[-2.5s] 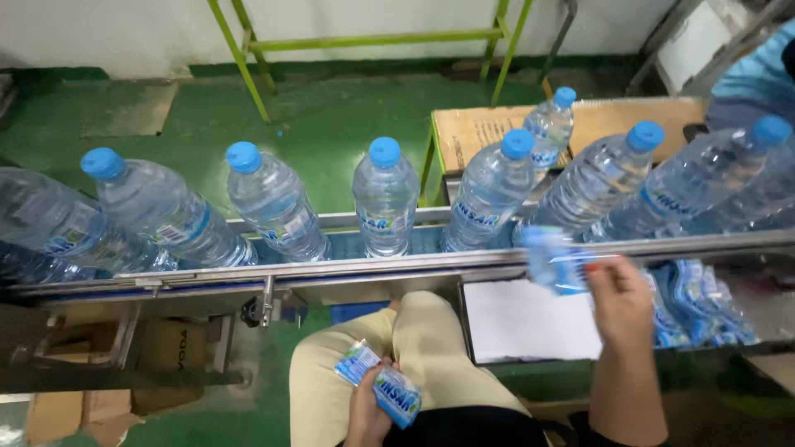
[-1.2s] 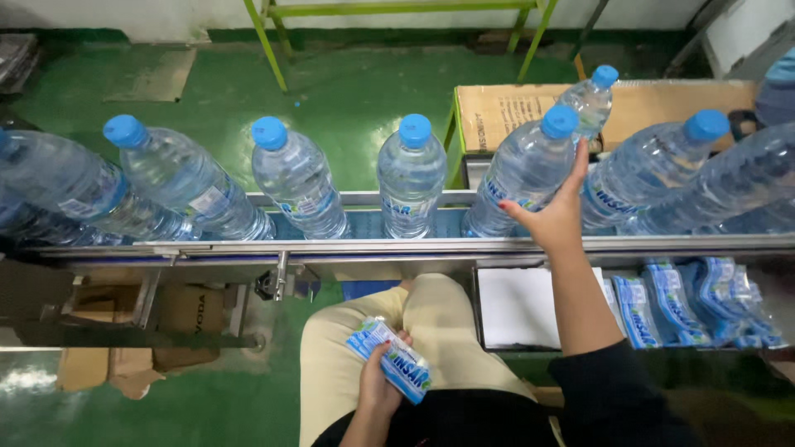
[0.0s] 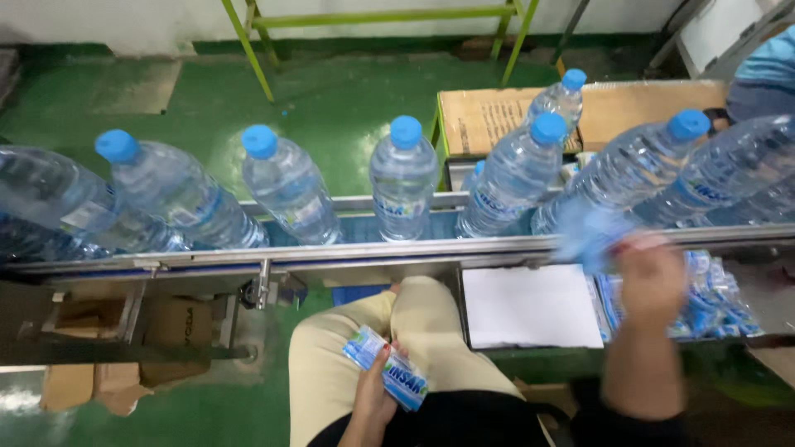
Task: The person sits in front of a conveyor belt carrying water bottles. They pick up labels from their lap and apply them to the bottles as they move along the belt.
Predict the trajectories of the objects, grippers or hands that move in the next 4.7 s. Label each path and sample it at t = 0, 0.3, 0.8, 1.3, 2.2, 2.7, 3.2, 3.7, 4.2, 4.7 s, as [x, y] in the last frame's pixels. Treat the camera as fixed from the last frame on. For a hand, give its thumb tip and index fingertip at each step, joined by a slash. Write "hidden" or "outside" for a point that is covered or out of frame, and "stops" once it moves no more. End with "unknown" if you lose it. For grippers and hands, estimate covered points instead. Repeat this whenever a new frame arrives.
blue sleeve label: [594, 236] [703, 132] [581, 196] [501, 206] [386, 218] stops
blue sleeve label: hidden hidden hidden hidden hidden [416, 357] [694, 182] [548, 171] [317, 192] [317, 192]
left hand: [388, 350]/[391, 343] [388, 345]/[389, 338] [389, 342]/[389, 337] [391, 347]/[394, 337] [400, 339]/[398, 332] [396, 342]/[396, 337] [374, 345]/[378, 336] [374, 343]/[378, 335] [386, 345]/[390, 335] [395, 350]/[390, 341]
right hand: [628, 248]/[627, 256] [709, 117]/[710, 126] [555, 175]/[648, 131] [509, 191]/[590, 142] [418, 348]/[413, 344] [421, 350]/[427, 348] [697, 186]/[695, 208] [539, 174]/[623, 119] [518, 235]/[595, 216] [407, 367]/[411, 359]

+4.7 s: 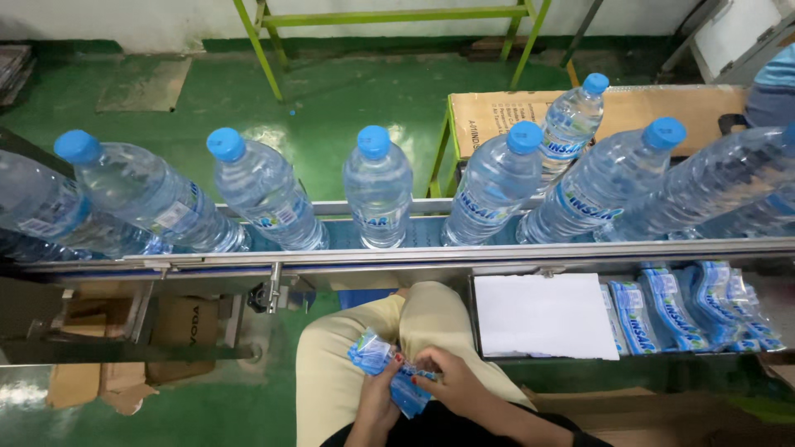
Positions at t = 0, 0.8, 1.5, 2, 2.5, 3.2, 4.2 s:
blue sleeve label: [412, 380] [615, 254] [599, 181] [539, 206] [210, 215] stops
blue sleeve label: hidden hidden hidden hidden [415, 380] [625, 250] [623, 183]
right hand: [413, 377]/[417, 368] [650, 250]/[650, 256] [587, 182]/[679, 136] [548, 219]/[638, 168] [412, 382]/[417, 370] [637, 264]/[629, 266] [589, 182]/[715, 151]

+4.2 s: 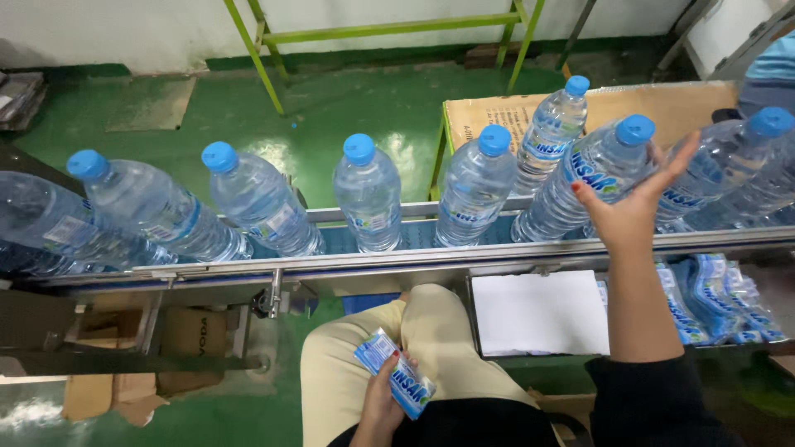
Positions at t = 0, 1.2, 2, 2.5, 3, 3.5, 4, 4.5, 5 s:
blue sleeve label: [594, 173] [417, 214] stops
blue sleeve label: hidden [423, 378] [647, 212] [637, 129] [491, 180] [506, 194] [451, 223] [277, 248] [277, 248]
left hand: [396, 355]/[398, 349] [410, 367]/[407, 360] [394, 364]/[403, 353] [395, 365]/[402, 352] [404, 373]/[408, 355] [405, 379]/[413, 354] [411, 374]/[412, 353] [415, 367]/[407, 352] [423, 362]/[416, 357]
right hand: [578, 178]/[695, 141] [422, 381]/[428, 375] [671, 278]/[671, 269] [652, 159]/[668, 163] [569, 172]/[669, 137] [522, 193]/[609, 127] [497, 212]/[553, 135] [426, 393]/[429, 355] [437, 372]/[440, 372]

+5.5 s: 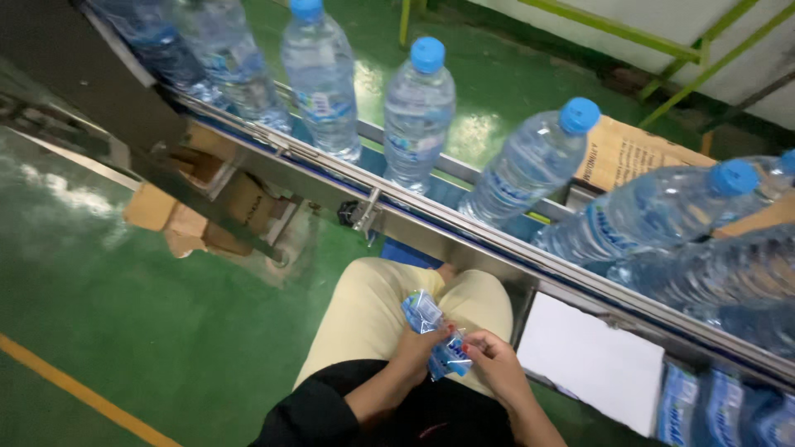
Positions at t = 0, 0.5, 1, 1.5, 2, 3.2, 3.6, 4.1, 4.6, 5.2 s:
stack of blue labels: [435, 333] [425, 335] [425, 331] [426, 330] [423, 328] [423, 331] [414, 330] [415, 328] [415, 329] [395, 170]
blue sleeve label: [453, 351] outside [716, 215] [613, 218] [570, 196] stops
blue sleeve label: hidden hidden hidden hidden hidden [455, 345] [550, 298] [715, 200] [641, 198] [556, 192]
left hand: [454, 328]/[445, 320] [441, 327]/[439, 317] [438, 323]/[436, 315] [437, 320]/[437, 312] [436, 318]/[434, 307] [437, 325]/[430, 318] [427, 319]/[425, 308] [429, 317]/[425, 311] [428, 319]/[426, 310] [448, 186]/[389, 141]
right hand: [464, 346]/[461, 344] outside [680, 226]/outside [602, 219]/[729, 206] [485, 228]/[537, 193] [452, 340]/[452, 337] [549, 318]/[541, 321] [690, 208]/[719, 221] [611, 214]/[705, 174] [529, 195]/[632, 154]

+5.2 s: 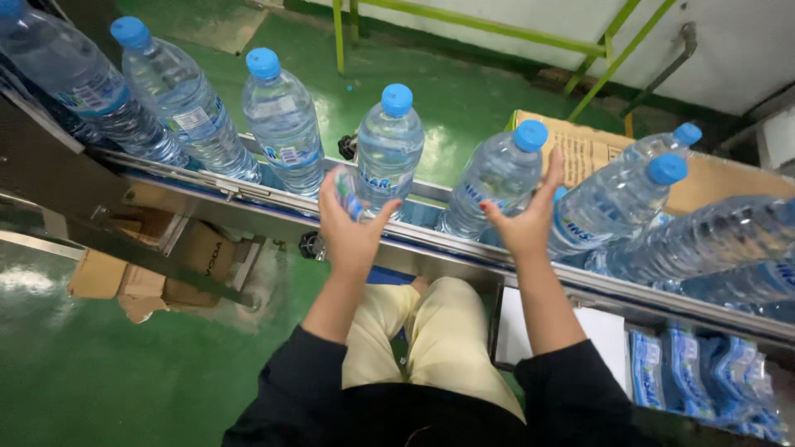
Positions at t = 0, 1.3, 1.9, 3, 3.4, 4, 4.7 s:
stack of blue labels: [349, 196] [419, 324] [411, 323] [412, 322] [435, 337] [425, 332] [426, 333]
blue sleeve label: [487, 199] [320, 138] stops
blue sleeve label: hidden [475, 308] [610, 187] [482, 199] stops
blue sleeve label: hidden hidden hidden hidden [465, 351] [673, 201] [580, 220]
left hand: [403, 204]/[339, 170] [427, 310]/[427, 308] [421, 309]/[417, 303] [424, 312]/[418, 300] [448, 329]/[443, 319] [430, 317]/[435, 314] [439, 326]/[442, 317]
right hand: [478, 200]/[559, 150] [498, 317]/[497, 319] [596, 195]/[640, 179] [467, 294]/[498, 261] [461, 338]/[459, 339] [652, 198]/[686, 195] [545, 218]/[634, 190]

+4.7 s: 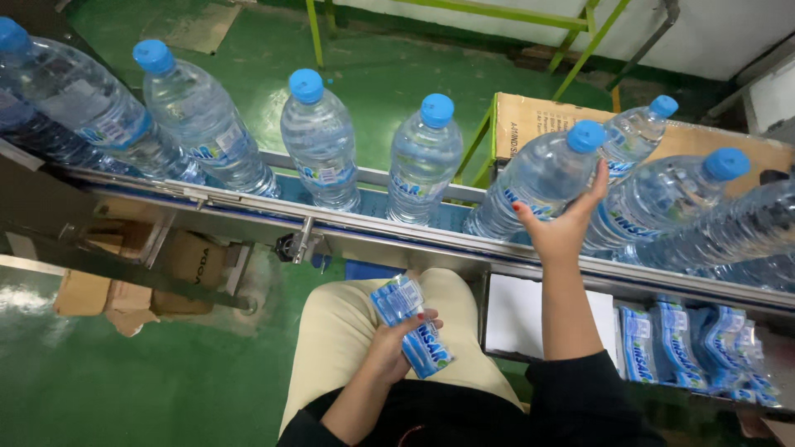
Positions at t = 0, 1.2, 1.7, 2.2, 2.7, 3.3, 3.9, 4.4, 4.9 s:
blue sleeve label: [528, 205] [440, 185] stops
blue sleeve label: hidden [793, 205] [622, 196] [559, 210] [518, 206] [483, 203] [442, 193] stops
blue sleeve label: hidden hidden hidden hidden hidden hidden [433, 335] outside [602, 184]
left hand: [423, 318]/[427, 308] [421, 311]/[419, 301] [421, 314]/[419, 302] [421, 314]/[418, 302] [419, 316]/[411, 302] [421, 319]/[409, 305] [419, 313]/[413, 308] [414, 311]/[404, 300] [414, 312]/[405, 300]
right hand: [518, 201]/[604, 165] outside [612, 193]/[706, 159] [567, 218]/[640, 165] [571, 285]/[544, 269] [473, 205]/[551, 165] [443, 337]/[441, 331] outside [588, 196]/[663, 136]

